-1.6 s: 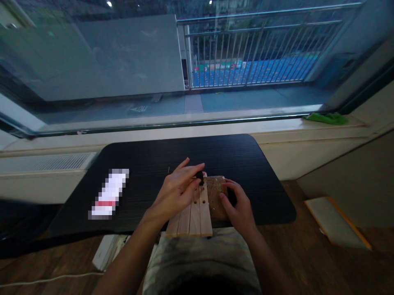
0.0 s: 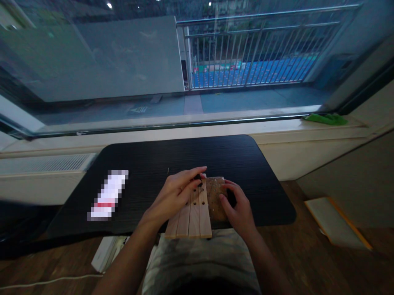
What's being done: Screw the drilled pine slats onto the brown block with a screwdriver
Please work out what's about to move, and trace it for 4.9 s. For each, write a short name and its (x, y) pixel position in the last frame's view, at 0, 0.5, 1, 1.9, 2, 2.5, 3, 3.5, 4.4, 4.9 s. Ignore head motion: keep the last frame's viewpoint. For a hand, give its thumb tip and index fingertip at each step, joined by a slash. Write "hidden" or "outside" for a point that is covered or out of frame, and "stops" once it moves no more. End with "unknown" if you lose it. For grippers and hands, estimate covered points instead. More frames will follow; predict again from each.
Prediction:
black-handled screwdriver: (198, 179) (198, 179) (199, 179) (141, 190) (143, 198) (151, 213) (148, 215) (144, 214) (144, 210) (146, 210)
small metal screw: (168, 171) (168, 171) (168, 171) (168, 171) (168, 171) (168, 171) hidden hidden (207, 177) (208, 198)
left hand: (198, 181)/(208, 169) (197, 182)/(209, 168) (195, 182)/(208, 165) (137, 174)/(139, 169) (139, 180)/(141, 177) (149, 192)/(153, 190) (148, 193)/(153, 193) (143, 193)/(148, 193) (146, 192)/(146, 189) (148, 192)/(147, 189)
right hand: (222, 195)/(222, 187) (222, 195)/(222, 187) (222, 195)/(222, 187) (224, 192)/(224, 186) (225, 193)/(225, 186) (196, 162)/(192, 161) (177, 171)/(172, 177) (176, 175)/(172, 179) (210, 177)/(208, 177) (210, 197)/(206, 199)

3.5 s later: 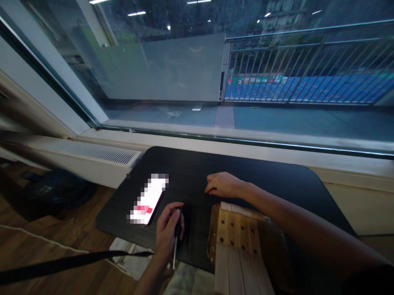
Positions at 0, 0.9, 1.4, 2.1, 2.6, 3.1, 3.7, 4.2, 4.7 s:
black-handled screwdriver: (177, 232) (177, 226) (179, 228) (179, 231) (178, 231) (181, 234) (181, 234) (183, 236) (186, 227)
small metal screw: hidden (257, 214) (255, 241) (254, 245) (252, 248) (265, 253) (260, 255) (256, 254) (254, 252)
right hand: (210, 193)/(205, 196) (262, 216)/(256, 212) (257, 240)/(251, 241) (257, 243)/(250, 243) (255, 245)/(250, 247) (270, 251)/(266, 252) (264, 257)/(260, 254) (261, 255)/(254, 254) (257, 252)/(251, 251)

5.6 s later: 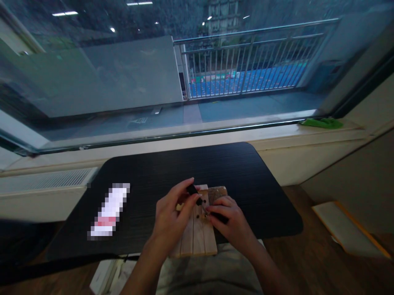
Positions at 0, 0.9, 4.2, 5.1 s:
left hand: (194, 195)/(193, 181) (192, 195)/(195, 182) (200, 200)/(200, 187) (204, 199)/(210, 185)
right hand: (208, 215)/(203, 211) (208, 215)/(205, 212) (216, 282)/(214, 269) (213, 210)/(205, 208)

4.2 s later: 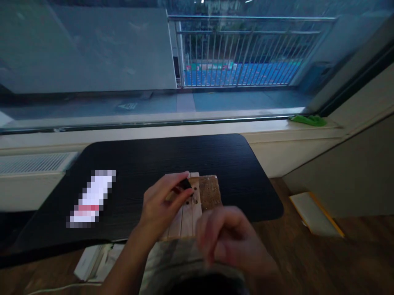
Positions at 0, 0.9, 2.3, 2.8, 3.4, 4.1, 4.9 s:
black-handled screwdriver: (187, 186) (192, 183) (196, 185) (196, 186) (195, 186) stops
left hand: (191, 187)/(192, 175) (195, 186)/(202, 172) (201, 190)/(206, 174) (200, 191)/(206, 175) (197, 189)/(206, 175) (199, 191)/(205, 178) (196, 190)/(199, 180)
right hand: (204, 262)/(202, 251) (203, 198)/(196, 195) (195, 201)/(193, 200) (203, 197)/(195, 197) (203, 195)/(196, 196) (214, 190)/(209, 184) (212, 189)/(210, 176)

